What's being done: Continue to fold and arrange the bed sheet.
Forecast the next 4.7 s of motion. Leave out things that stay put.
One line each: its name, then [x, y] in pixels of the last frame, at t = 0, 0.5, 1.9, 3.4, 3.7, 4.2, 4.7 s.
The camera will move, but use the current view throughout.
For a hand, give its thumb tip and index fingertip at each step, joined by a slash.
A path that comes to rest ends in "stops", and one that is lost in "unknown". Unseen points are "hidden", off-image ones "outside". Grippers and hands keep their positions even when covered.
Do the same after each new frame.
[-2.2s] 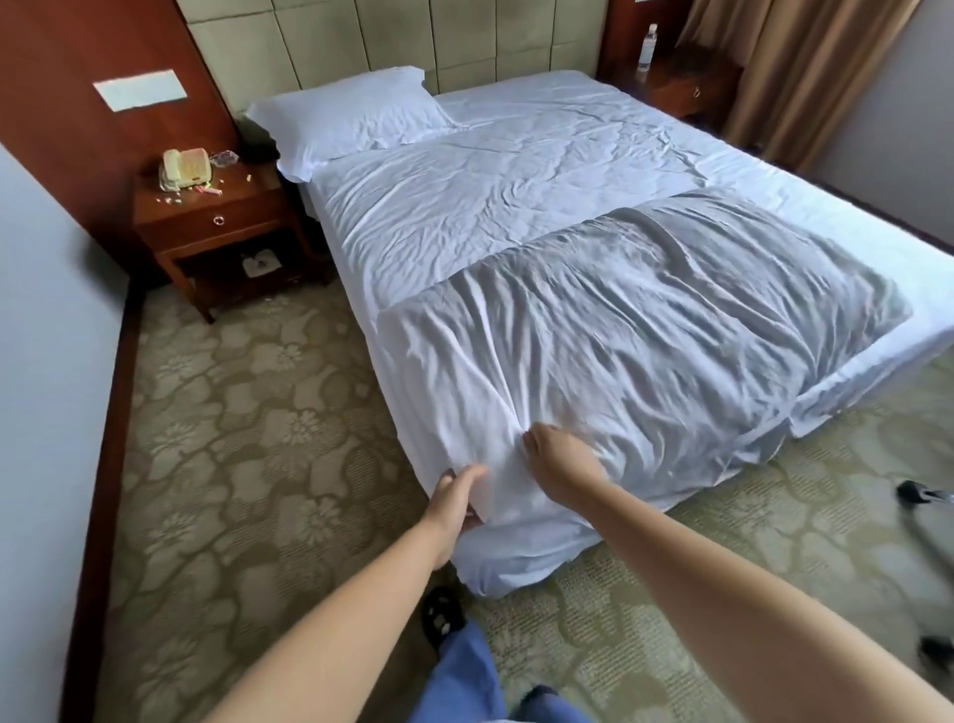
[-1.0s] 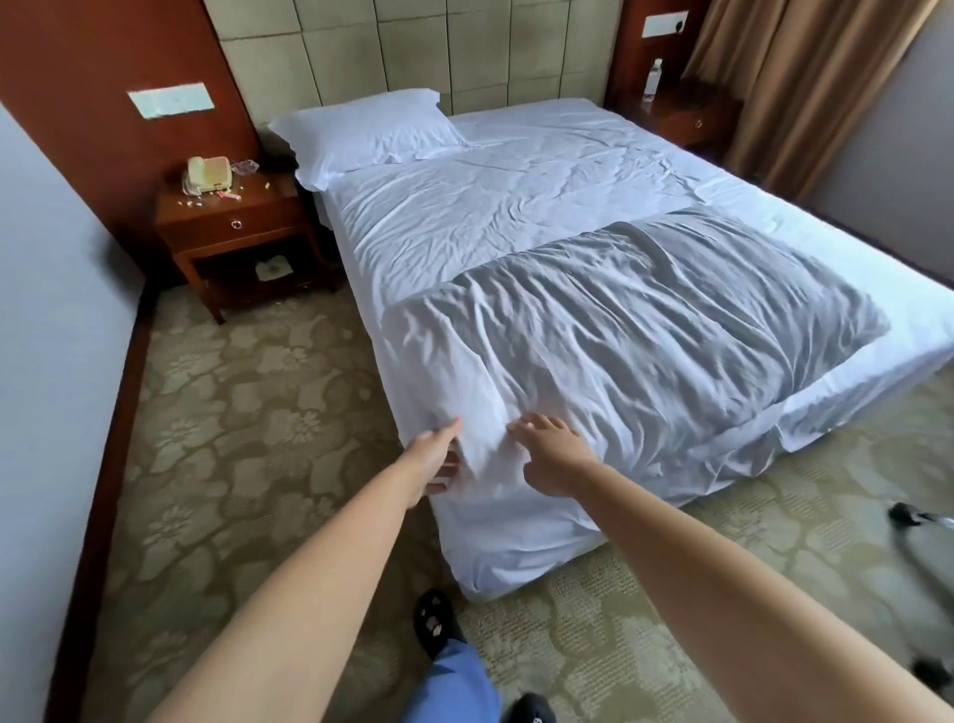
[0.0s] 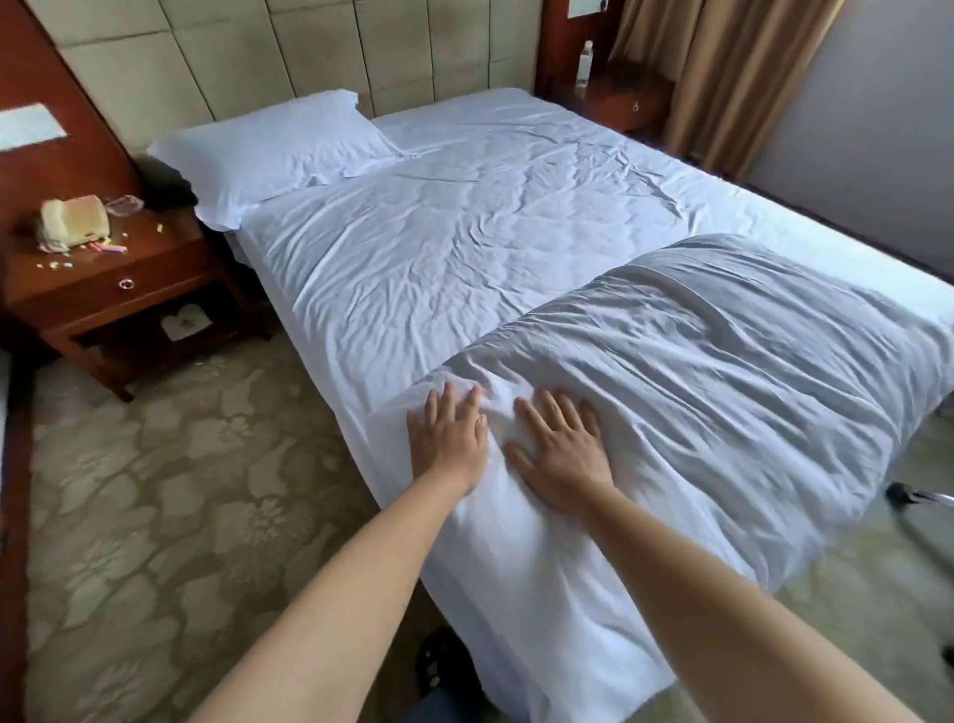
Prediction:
folded white duvet: [678, 417] [650, 395] [661, 410] [635, 415] [652, 428] [688, 432] [706, 430]
left hand: [481, 412]/[475, 380] [491, 445]/[488, 410] [551, 450]/[529, 414] [578, 349]/[551, 332] [613, 363]/[585, 348] [742, 446]/[698, 423] [754, 384]/[718, 364]
right hand: [507, 442]/[517, 397] [508, 479]/[522, 438] [586, 458]/[581, 406] [606, 338]/[589, 307] [635, 357]/[611, 329] [777, 439]/[737, 396] [796, 374]/[768, 333]

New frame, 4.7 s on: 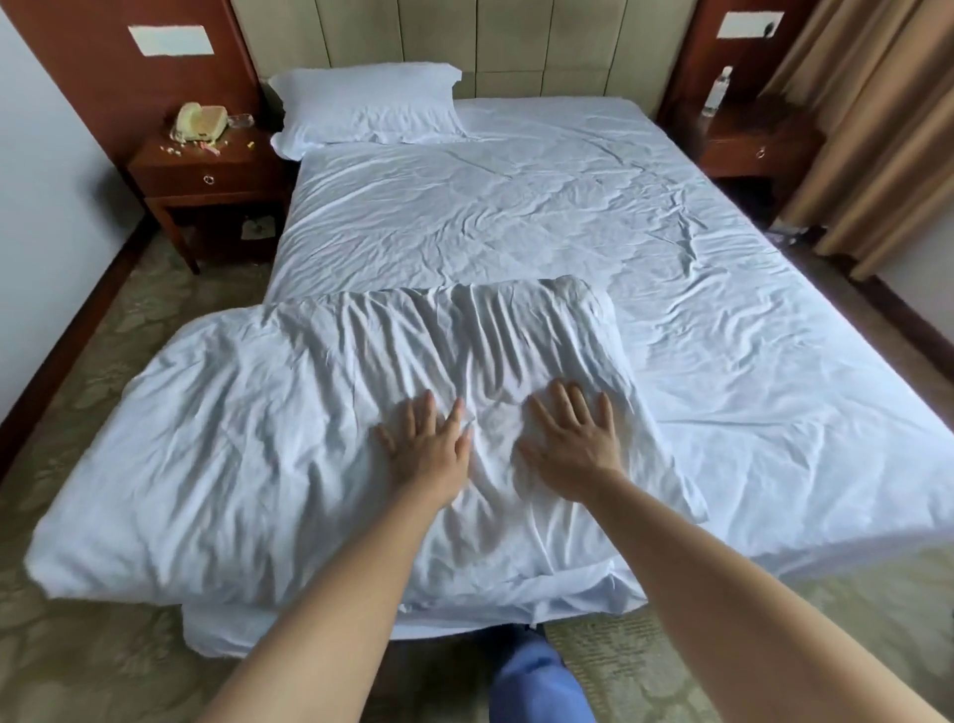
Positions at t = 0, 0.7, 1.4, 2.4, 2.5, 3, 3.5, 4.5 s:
folded white duvet: [380, 440] [406, 379] [401, 423] [386, 436] [374, 439] [392, 437] [413, 422] [311, 391]
left hand: [466, 425]/[458, 393] [503, 336]/[493, 324] [499, 387]/[484, 363] [483, 461]/[469, 431] [474, 468]/[462, 443] [318, 443]/[317, 405] [290, 402]/[295, 414] [232, 326]/[253, 290]
right hand: [517, 435]/[531, 388] [517, 333]/[531, 311] [523, 386]/[535, 349] [524, 464]/[536, 421] [526, 461]/[536, 417] [387, 461]/[383, 418] [348, 426]/[368, 397] [241, 344]/[284, 324]

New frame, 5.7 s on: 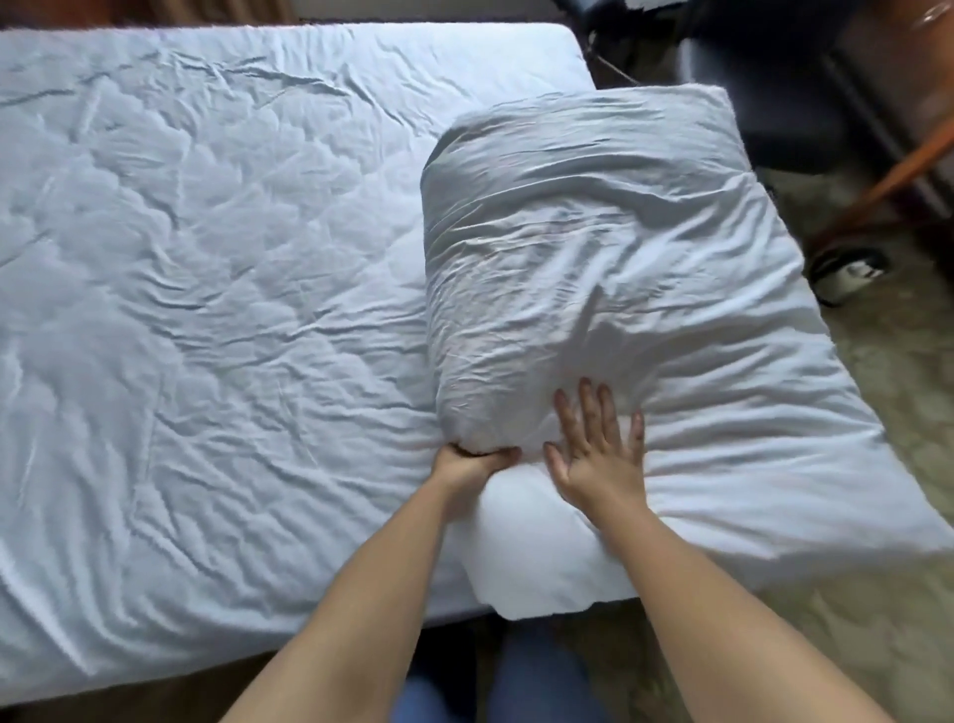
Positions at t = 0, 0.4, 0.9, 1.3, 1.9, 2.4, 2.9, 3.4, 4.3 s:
folded white duvet: [634, 335] [635, 333] [543, 392] [496, 423] [539, 381] [456, 414] [211, 472] [253, 447] [217, 421]
left hand: [521, 453]/[497, 445] [503, 452]/[484, 442] [389, 487]/[380, 470] [327, 438]/[296, 396] [391, 386]/[344, 390] [323, 385]/[305, 394] [55, 418]/[59, 419] [111, 403]/[117, 352] [51, 405]/[69, 404]
right hand: [550, 447]/[566, 390] [523, 439]/[557, 378] [416, 460]/[464, 399] [366, 414]/[397, 357] [419, 409]/[453, 363] [352, 396]/[410, 346] [91, 435]/[157, 376] [126, 381]/[177, 326] [114, 394]/[173, 334]

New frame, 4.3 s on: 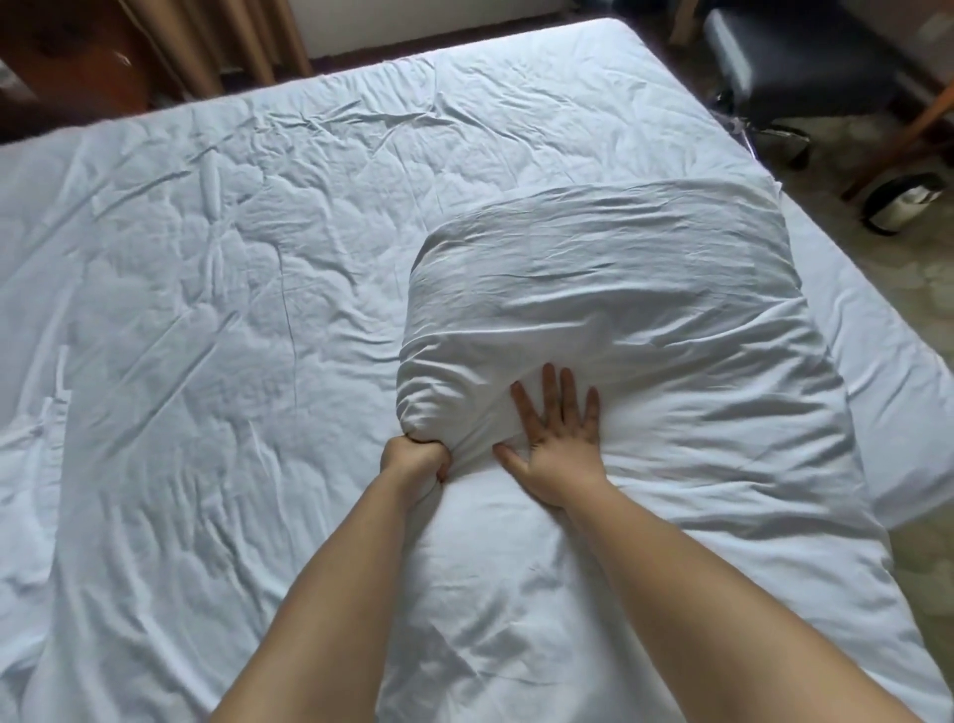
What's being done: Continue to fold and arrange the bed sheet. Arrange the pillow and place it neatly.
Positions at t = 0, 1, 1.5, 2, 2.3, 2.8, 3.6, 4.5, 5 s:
folded white duvet: [626, 447] [504, 433] [503, 487] [496, 474] [486, 468] [345, 458] [341, 438] [240, 476] [204, 459]
left hand: [445, 469]/[445, 466] [196, 640]/[217, 601] [208, 617]/[208, 588] [212, 613]/[220, 597] [126, 619]/[149, 596] outside outside outside outside
right hand: [498, 445]/[521, 378] [298, 555]/[323, 454] [275, 580]/[305, 493] [263, 578]/[298, 489] [169, 591]/[249, 479] outside outside outside outside

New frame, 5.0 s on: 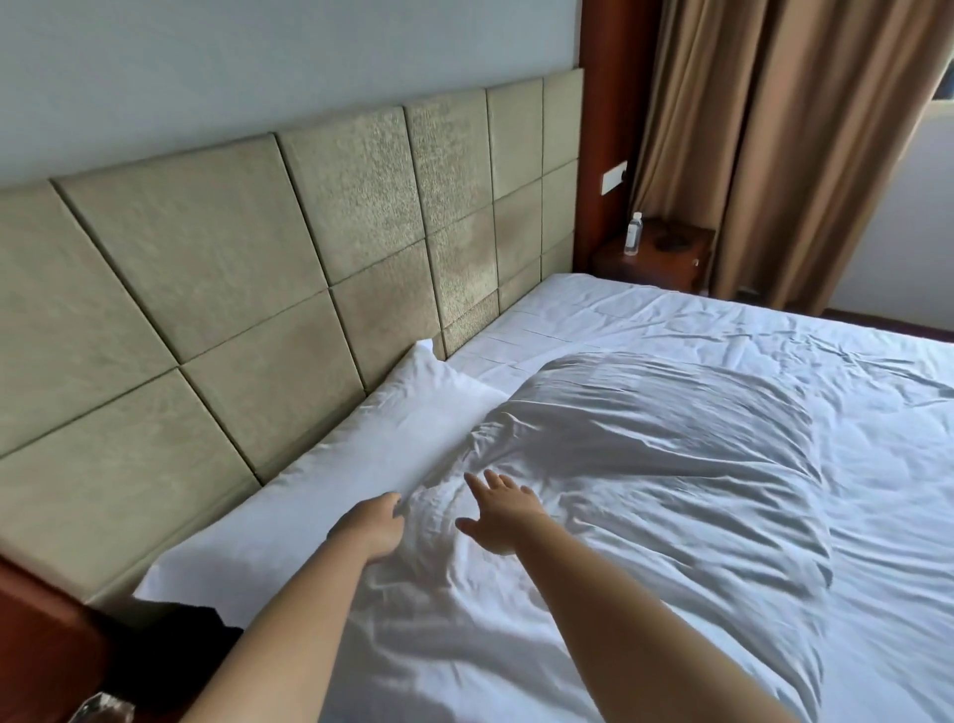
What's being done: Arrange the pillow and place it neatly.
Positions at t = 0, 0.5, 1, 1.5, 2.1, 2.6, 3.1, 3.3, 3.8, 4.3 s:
white pillow: [335, 484] [335, 484] [366, 501] [376, 504] [341, 478] [342, 407] [613, 502] [604, 525] [588, 545] [598, 537]
left hand: [399, 511]/[396, 489] [350, 481]/[358, 461] [376, 479]/[350, 440] [366, 488]/[345, 451] [300, 416]/[305, 414] [263, 266]/[270, 257] [534, 418]/[530, 389] [563, 464]/[558, 424] [542, 529]/[551, 480] [572, 501]/[582, 455]
right hand: [456, 516]/[468, 465] [398, 477]/[418, 445] [396, 464]/[466, 477] [404, 479]/[468, 487] [382, 423]/[420, 437] [416, 258]/[472, 271] [667, 397]/[744, 385] [677, 456]/[739, 436] [596, 542]/[638, 486] [618, 516]/[656, 471]

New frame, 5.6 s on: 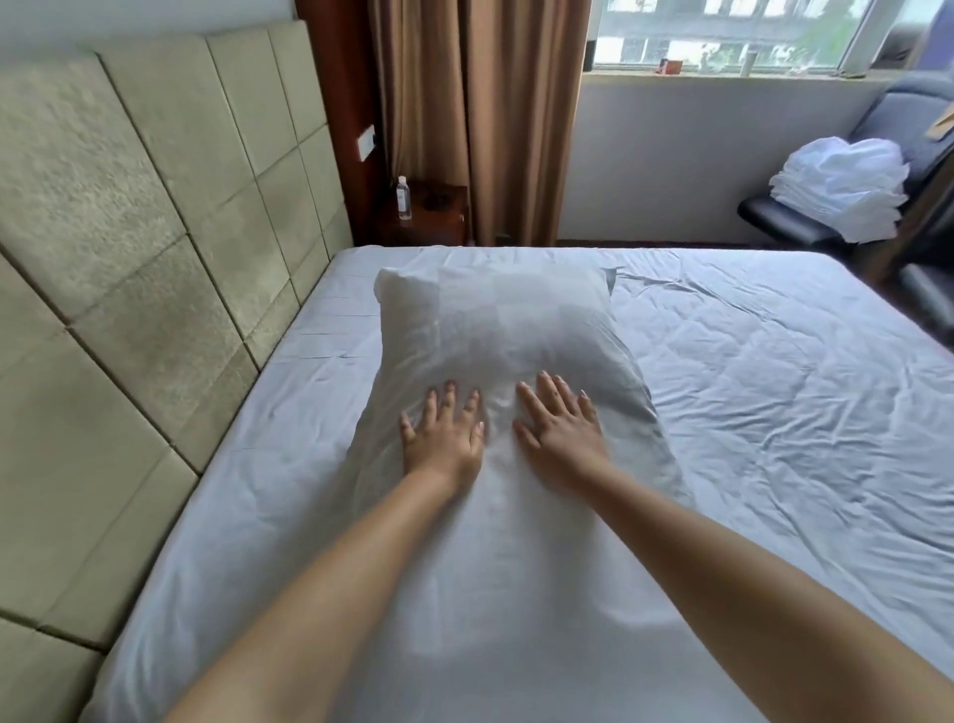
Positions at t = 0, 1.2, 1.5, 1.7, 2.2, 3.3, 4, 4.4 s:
folded white duvet: hidden hidden [352, 513] [366, 544] [411, 555] [221, 512] [203, 505] [177, 488]
white pillow: [514, 470] [507, 381] [491, 391] [475, 399] [449, 411] [290, 377] [283, 381] [274, 395]
left hand: [480, 418]/[472, 383] [340, 394]/[324, 393] [309, 476]/[287, 480] [303, 508]/[278, 516] [311, 516]/[332, 539] [131, 452]/[117, 481] [97, 484]/[106, 503] [91, 482]/[94, 487]
right hand: [517, 417]/[522, 375] [386, 357]/[380, 340] [349, 416]/[343, 411] [337, 461]/[337, 445] [327, 488]/[354, 477] [168, 442]/[168, 426] [147, 400]/[155, 407] [115, 410]/[128, 408]

